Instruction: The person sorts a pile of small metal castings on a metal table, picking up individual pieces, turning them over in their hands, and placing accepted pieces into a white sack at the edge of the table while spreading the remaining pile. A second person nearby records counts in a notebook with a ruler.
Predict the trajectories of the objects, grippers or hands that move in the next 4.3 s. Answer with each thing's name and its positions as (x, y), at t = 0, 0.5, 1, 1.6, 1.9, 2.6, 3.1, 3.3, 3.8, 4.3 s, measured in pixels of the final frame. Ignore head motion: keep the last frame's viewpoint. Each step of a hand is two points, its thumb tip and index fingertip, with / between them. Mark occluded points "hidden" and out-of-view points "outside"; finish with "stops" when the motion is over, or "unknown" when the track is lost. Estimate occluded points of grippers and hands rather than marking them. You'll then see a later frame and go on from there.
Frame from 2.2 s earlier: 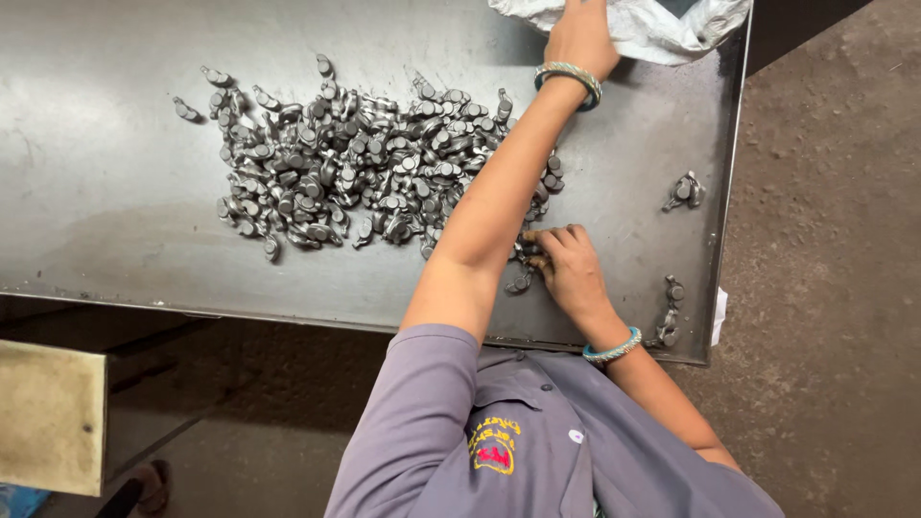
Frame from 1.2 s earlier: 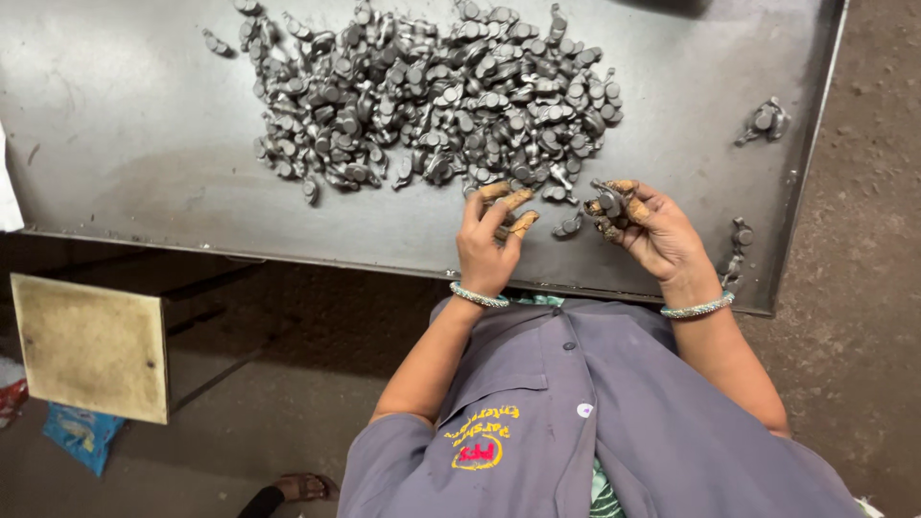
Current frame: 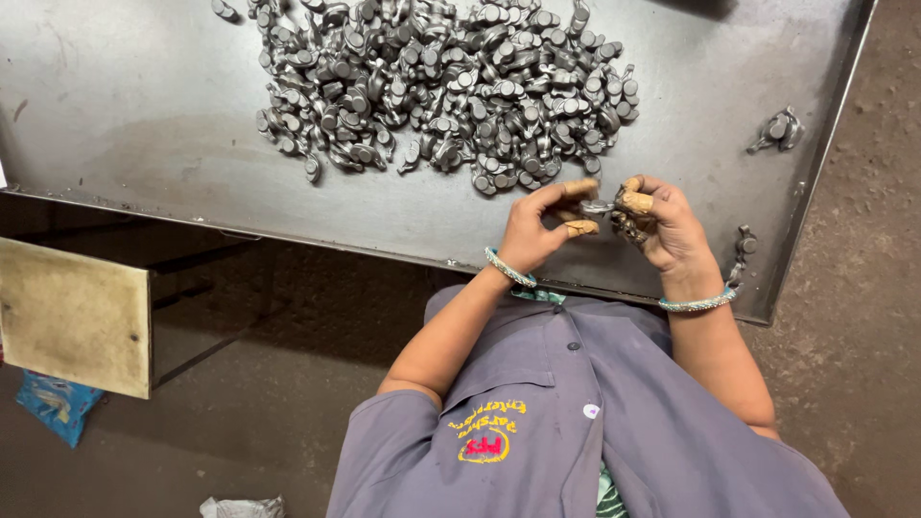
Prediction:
small metal casting: (602, 209) (575, 218) hidden hidden hidden hidden hidden hidden hidden hidden
small metal casting: hidden (563, 193) (557, 194) (617, 196) (636, 214) (641, 207) (605, 236) hidden hidden hidden
small metal casting: hidden hidden (582, 226) (582, 226) (582, 226) (576, 218) (578, 219) (578, 219) (600, 214) (606, 217)
left hand: (579, 220)/(583, 184) (559, 233)/(559, 201) (541, 223)/(530, 194) (574, 212)/(565, 185) (579, 240)/(574, 206) (574, 235)/(572, 210) (557, 221)/(556, 193) (544, 205)/(546, 180) (575, 230)/(572, 198) (581, 219)/(581, 214)
right hand: (631, 194)/(629, 190) (599, 212)/(603, 201) (568, 196)/(568, 172) (630, 220)/(633, 192) (617, 220)/(630, 202) (657, 206)/(653, 194) (619, 230)/(610, 216) (617, 197)/(633, 153) (617, 210)/(626, 188) (629, 205)/(619, 198)

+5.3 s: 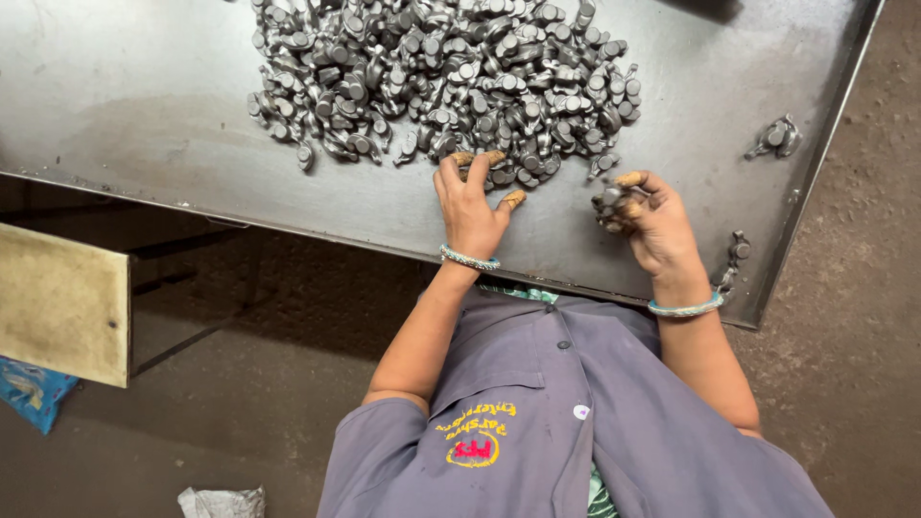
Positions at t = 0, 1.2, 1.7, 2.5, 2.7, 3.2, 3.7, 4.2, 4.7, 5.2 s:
small metal casting: (603, 164) (608, 190) (620, 168) hidden hidden hidden hidden hidden hidden hidden
small metal casting: hidden (544, 215) (558, 219) (625, 204) (625, 204) hidden hidden hidden hidden hidden
small metal casting: hidden hidden hidden (558, 204) (578, 201) (578, 196) (594, 200) hidden hidden hidden
small metal casting: hidden hidden hidden hidden hidden hidden hidden (582, 213) (606, 194) (607, 201)
left hand: (522, 196)/(496, 157) (553, 227)/(546, 190) (560, 233)/(541, 176) (555, 227)/(549, 193) (567, 227)/(565, 192) (544, 205)/(540, 179) (566, 204)/(566, 175) (551, 192)/(552, 165) (540, 190)/(540, 168) (555, 197)/(553, 174)
right hand: (615, 200)/(618, 185) (617, 195)/(626, 177) (628, 180)/(637, 152) (640, 198)/(624, 192) (641, 200)/(619, 197) (599, 204)/(603, 164) (611, 207)/(613, 187) (606, 214)/(614, 189) (609, 190)/(620, 180) (625, 214)/(621, 187)

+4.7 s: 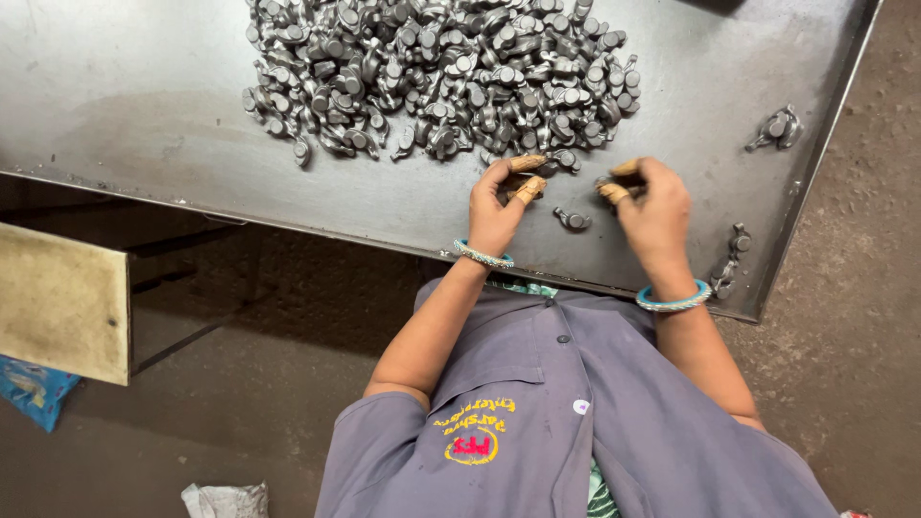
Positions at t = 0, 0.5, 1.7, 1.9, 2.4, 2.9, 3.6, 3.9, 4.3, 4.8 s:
small metal casting: hidden hidden hidden hidden (570, 194) (566, 198) (592, 212) hidden hidden hidden
small metal casting: hidden hidden hidden hidden hidden hidden hidden hidden (585, 186) (607, 196)
left hand: (539, 184)/(539, 161) (555, 191)/(552, 168) (529, 187)/(529, 152) (536, 191)/(533, 164) (556, 217)/(551, 181) (505, 189)/(499, 154) (560, 216)/(559, 189) (541, 199)/(531, 174) (544, 191)/(536, 167) (545, 186)/(543, 167)
right hand: (609, 184)/(619, 173) (624, 207)/(621, 180) (576, 231)/(584, 201) (584, 218)/(599, 201) (600, 232)/(593, 214) (578, 207)/(578, 183) (610, 219)/(597, 204) (601, 171)/(608, 130) (591, 195)/(593, 174) (625, 196)/(607, 191)

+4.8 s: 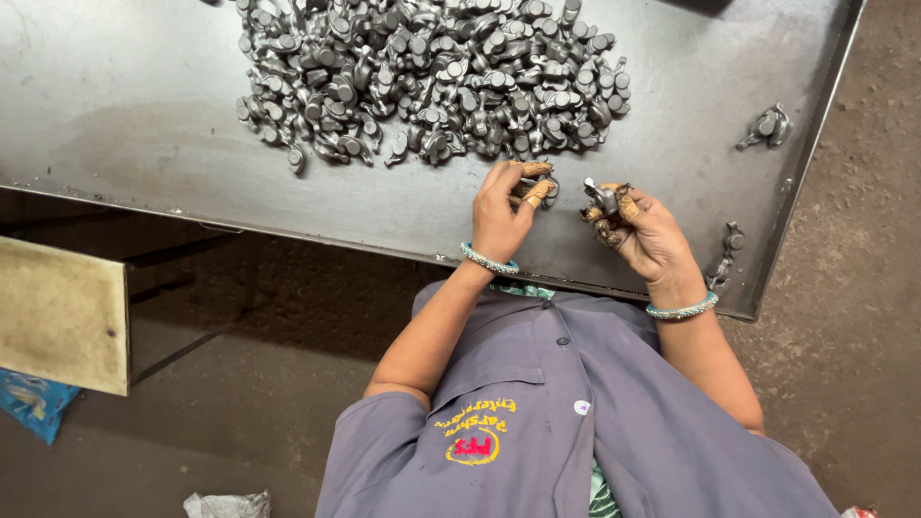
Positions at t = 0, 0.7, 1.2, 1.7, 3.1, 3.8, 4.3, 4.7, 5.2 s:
small metal casting: (551, 190) (549, 187) (575, 208) (605, 146) hidden hidden hidden hidden hidden
small metal casting: hidden hidden hidden hidden (583, 187) (578, 185) (589, 207) (617, 193) hidden
left hand: (539, 189)/(537, 169) (525, 179)/(523, 160) (562, 191)/(566, 174) (534, 164)/(521, 135) (569, 222)/(581, 198) (545, 208)/(536, 182) (557, 216)/(561, 198) (548, 211)/(546, 196) (533, 203)/(532, 179)
right hand: (620, 197)/(602, 192) (544, 200)/(563, 168) (592, 199)/(589, 183) (617, 148)/(617, 125) (612, 209)/(603, 209) (581, 198)/(591, 178) (604, 214)/(605, 188) (628, 171)/(629, 160) (578, 171)/(587, 145)

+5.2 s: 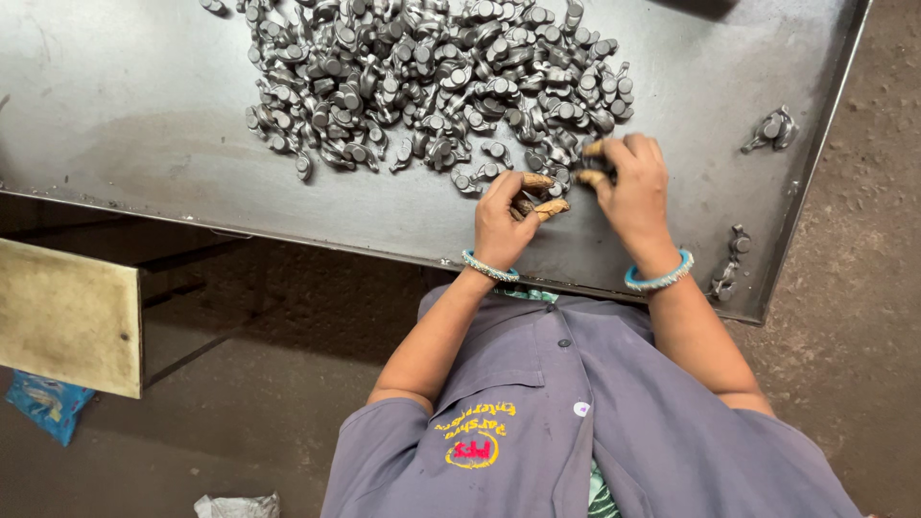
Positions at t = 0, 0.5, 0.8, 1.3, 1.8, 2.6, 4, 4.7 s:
small metal casting: (590, 163) (616, 198) (627, 174) hidden hidden hidden hidden hidden
small metal casting: hidden (598, 157) (598, 157) (602, 180) (618, 199) hidden hidden hidden
small metal casting: hidden hidden hidden hidden hidden hidden (616, 169) (623, 151)
right hand: (582, 175)/(591, 149) (635, 193)/(611, 190) (639, 173)/(626, 163) (601, 191)/(616, 169) (635, 202)/(621, 190) (600, 165)/(608, 136) (613, 179)/(632, 156) (630, 164)/(634, 128)

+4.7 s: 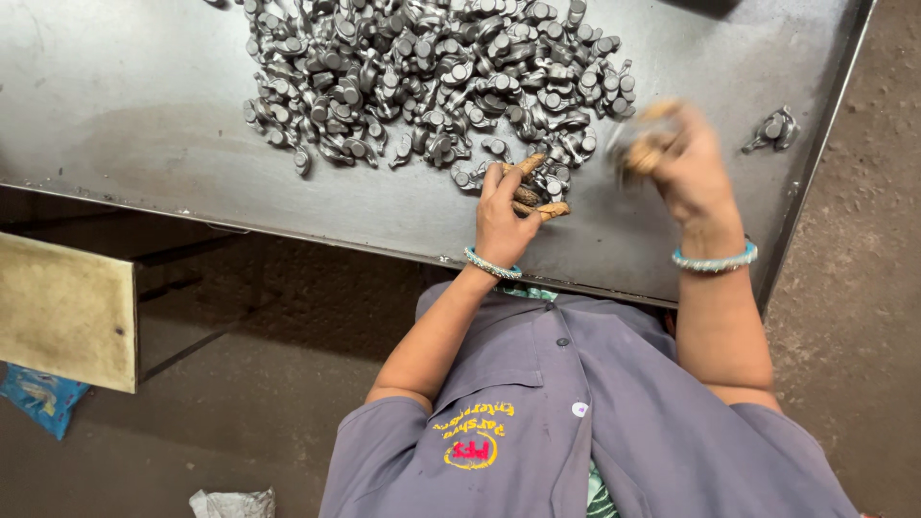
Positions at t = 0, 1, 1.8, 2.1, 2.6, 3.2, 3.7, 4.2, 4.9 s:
small metal casting: (587, 144) (634, 194) hidden hidden hidden hidden hidden hidden hidden
small metal casting: hidden (575, 180) (568, 180) (583, 190) (570, 223) hidden hidden hidden hidden
small metal casting: hidden hidden hidden hidden hidden (561, 193) (580, 208) (633, 126) hidden
small metal casting: hidden hidden hidden hidden hidden hidden hidden (554, 189) (581, 212)
left hand: (537, 210)/(524, 170) (564, 201)/(555, 172) (536, 187)/(533, 164) (564, 201)/(565, 180) (554, 208)/(555, 199) (537, 191)/(535, 173) (555, 199)/(559, 192) (528, 185)/(532, 170) (541, 193)/(544, 161)
right hand: (630, 163)/(635, 127) (651, 193)/(630, 182) (576, 197)/(589, 173) (599, 199)/(603, 180) (586, 221)/(589, 210) (570, 209)/(584, 185) (603, 209)/(598, 198) (619, 165)/(636, 147) (600, 198)/(603, 181)

